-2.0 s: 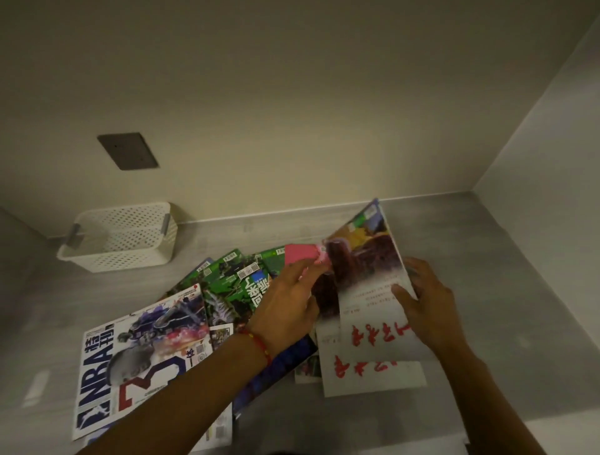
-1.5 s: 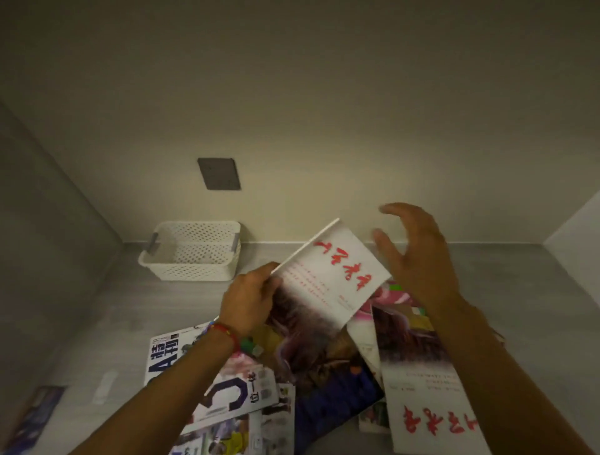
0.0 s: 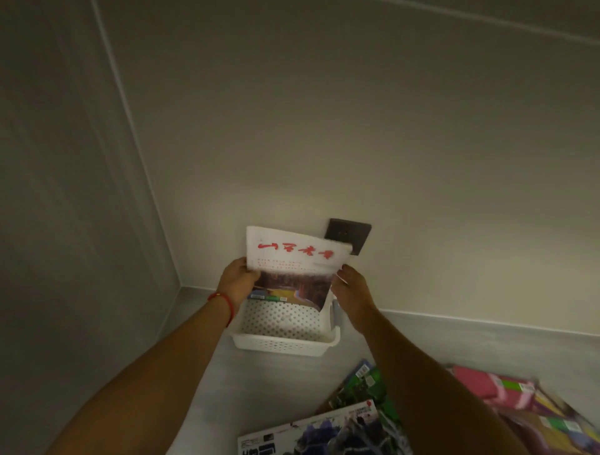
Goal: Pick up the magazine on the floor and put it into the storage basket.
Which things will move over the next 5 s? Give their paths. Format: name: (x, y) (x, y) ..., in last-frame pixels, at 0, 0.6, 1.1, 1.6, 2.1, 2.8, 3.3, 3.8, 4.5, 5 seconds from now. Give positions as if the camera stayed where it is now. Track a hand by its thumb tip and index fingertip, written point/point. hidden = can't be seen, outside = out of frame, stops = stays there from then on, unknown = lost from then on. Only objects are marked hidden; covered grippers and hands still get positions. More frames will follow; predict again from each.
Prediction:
white NBA magazine with large 3: (314, 436) outside outside outside outside (302, 282) (292, 280) (289, 259) stops
white magazine with brown landscape cover: (553, 434) (553, 434) (553, 434) (553, 434) (553, 434) (553, 434) (553, 434) (553, 434) outside outside
left hand: (257, 275)/(259, 266) outside/(290, 448) outside outside outside/(343, 443) (246, 273)/(250, 261) (251, 269)/(252, 264) (278, 331)/(285, 310) outside outside
right hand: (330, 274)/(328, 275) (389, 453)/(388, 425) outside outside/(424, 447) outside (353, 281)/(353, 273) (340, 276)/(335, 284) (386, 362)/(374, 353) outside outside

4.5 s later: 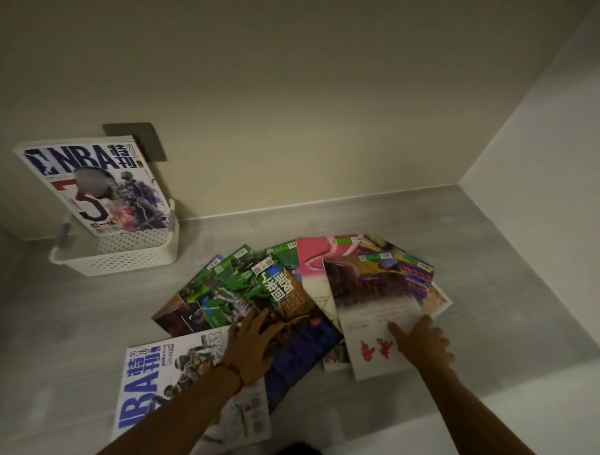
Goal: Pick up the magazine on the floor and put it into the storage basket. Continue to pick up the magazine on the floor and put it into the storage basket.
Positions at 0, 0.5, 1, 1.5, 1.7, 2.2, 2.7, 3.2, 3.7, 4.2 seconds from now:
white magazine with brown landscape cover: (377, 314) (385, 288) (299, 278) (107, 231) (66, 189) (98, 199) (102, 185) (104, 175) stops
white NBA magazine with several players: (183, 385) (183, 385) (183, 385) (183, 385) (183, 385) (183, 385) (183, 385) (197, 395) (199, 410) (185, 383)
left hand: (270, 356)/(280, 321) (322, 305)/(325, 267) (265, 245)/(272, 237) (45, 229)/(47, 216) outside/(1, 201) (38, 199)/(46, 201) (56, 213)/(43, 198) (152, 380)/(158, 355) (155, 419)/(148, 382) (125, 408)/(83, 389)
right hand: (388, 325)/(424, 324) (434, 283)/(428, 269) (374, 208)/(396, 182) (156, 221)/(173, 224) (108, 171)/(127, 167) (133, 175)/(138, 181) (162, 207)/(158, 201) (222, 367)/(230, 318) (225, 377)/(230, 325) (202, 337)/(195, 335)

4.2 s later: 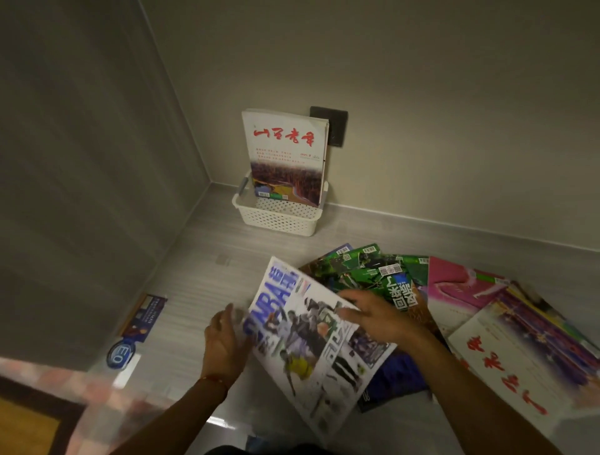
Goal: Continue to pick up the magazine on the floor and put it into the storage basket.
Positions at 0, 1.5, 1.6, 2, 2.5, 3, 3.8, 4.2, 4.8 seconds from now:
white NBA magazine with several players: (314, 342) (279, 163) (282, 164) (282, 160) (283, 154) (282, 144) stops
NBA magazine with green court cover: (398, 342) (398, 342) (398, 342) (398, 342) (378, 338) (389, 316) (314, 275) (295, 233) (282, 165)
left hand: (255, 337)/(232, 308) (251, 157)/(254, 163) (253, 158)/(252, 159) (265, 172)/(263, 167) (302, 173)/(306, 152) (375, 261)/(390, 228) (282, 250)/(287, 237) (245, 206)/(258, 207) (241, 160)/(239, 163)
right hand: (338, 310)/(331, 306) (317, 172)/(316, 174) (323, 171)/(326, 172) (405, 284)/(404, 276) (402, 332)/(430, 311) (408, 292)/(401, 273) (365, 258)/(360, 242) (336, 207)/(332, 197) (317, 149)/(317, 157)

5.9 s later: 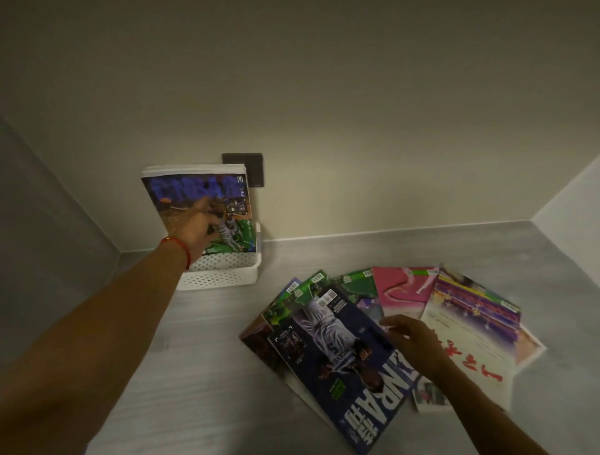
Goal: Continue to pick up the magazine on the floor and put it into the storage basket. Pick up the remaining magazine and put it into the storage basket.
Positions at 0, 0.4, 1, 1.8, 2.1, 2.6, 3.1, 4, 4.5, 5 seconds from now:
white magazine with purple bridge cover: (471, 336) (472, 332) (478, 335) (421, 297) (319, 257) (197, 203) (205, 220) (199, 206) stops
white and pink magazine: (403, 298) (403, 298) (403, 298) (403, 298) (403, 298) (403, 298) (403, 298) (427, 320) (435, 323) (472, 296)
left hand: (222, 224)/(226, 201) (319, 285)/(329, 264) (415, 339)/(425, 315) (382, 261)/(389, 258) (260, 245)/(268, 244) (145, 218)/(155, 215) (165, 228)/(167, 228) (328, 343)/(338, 324) (354, 394)/(368, 351) (457, 296)/(436, 248)
right hand: (390, 333)/(380, 325) (461, 346)/(472, 342) (486, 356)/(512, 350) (425, 260)/(425, 218) (365, 263)/(376, 239) (242, 202)/(248, 198) (247, 213)/(249, 218) (431, 338)/(444, 330) (465, 354)/(477, 341) (494, 261)/(486, 249)

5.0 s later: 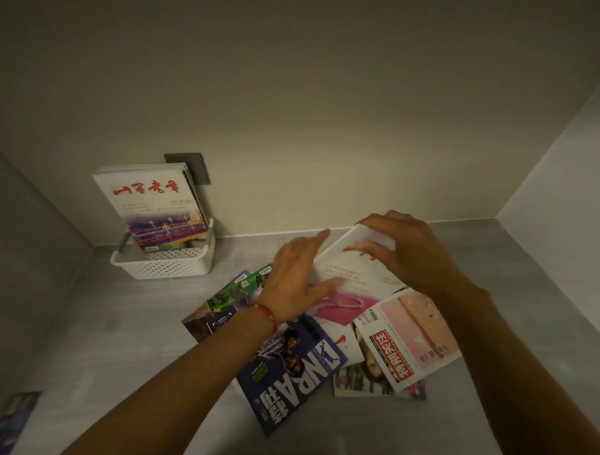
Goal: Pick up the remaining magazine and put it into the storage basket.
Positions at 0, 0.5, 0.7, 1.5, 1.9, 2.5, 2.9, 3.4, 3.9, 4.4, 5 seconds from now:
white and pink magazine: (354, 277) (225, 254) (158, 223) (149, 217) (155, 209) stops
dark blue NBA magazine: (286, 366) (286, 366) (286, 366) (286, 366) (286, 366) (286, 366) (275, 352) (269, 315) (201, 262) (139, 198) (160, 216)
left hand: (338, 276)/(326, 233) (202, 242)/(208, 234) (138, 218)/(141, 210) (113, 217)/(113, 215) (121, 224)/(111, 212) (266, 348)/(281, 324) (269, 378)/(282, 338) (258, 292)/(265, 272) (144, 248)/(151, 230) (81, 202)/(86, 197) (113, 214)/(116, 214)
right hand: (357, 241)/(356, 231) (283, 253)/(283, 235) (218, 226)/(227, 227) (185, 205)/(187, 209) (191, 232)/(199, 218) (358, 342)/(362, 337) (317, 360)/(336, 344) (288, 276)/(291, 275) (228, 250)/(234, 235) (165, 177)/(176, 182) (195, 203)/(192, 210)

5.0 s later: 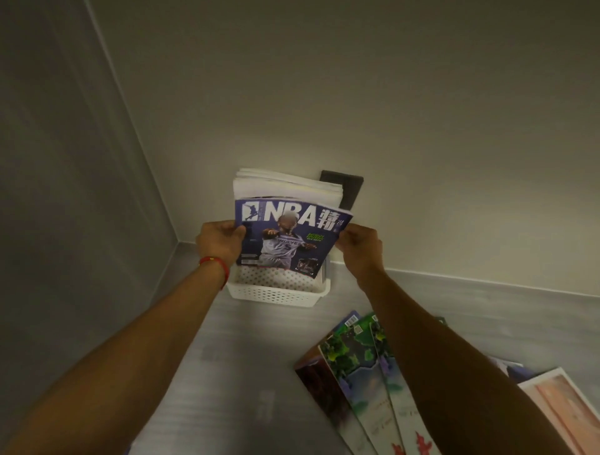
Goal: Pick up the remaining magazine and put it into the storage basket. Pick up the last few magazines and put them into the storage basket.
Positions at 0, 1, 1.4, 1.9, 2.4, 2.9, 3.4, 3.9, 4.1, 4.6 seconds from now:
white magazine with green landscape cover: (403, 399) (413, 386) (428, 390) (394, 371) (320, 334) (280, 214) (291, 221) (283, 233) stops
left hand: (243, 228)/(241, 226) (359, 416)/(369, 393) (431, 398)/(437, 354) (407, 348)/(403, 336) (292, 315)/(293, 302) (223, 214)/(227, 208) (244, 217)/(245, 221) (243, 237)/(237, 225) (249, 250)/(245, 240) (355, 434)/(361, 397)
right hand: (341, 235)/(336, 242) (447, 427)/(492, 415) (501, 405)/(486, 378) (527, 333)/(535, 304) (388, 335)/(383, 330) (340, 217)/(342, 222) (345, 217)/(344, 221) (334, 259)/(336, 242) (381, 312)/(375, 302) (427, 425)/(445, 398)

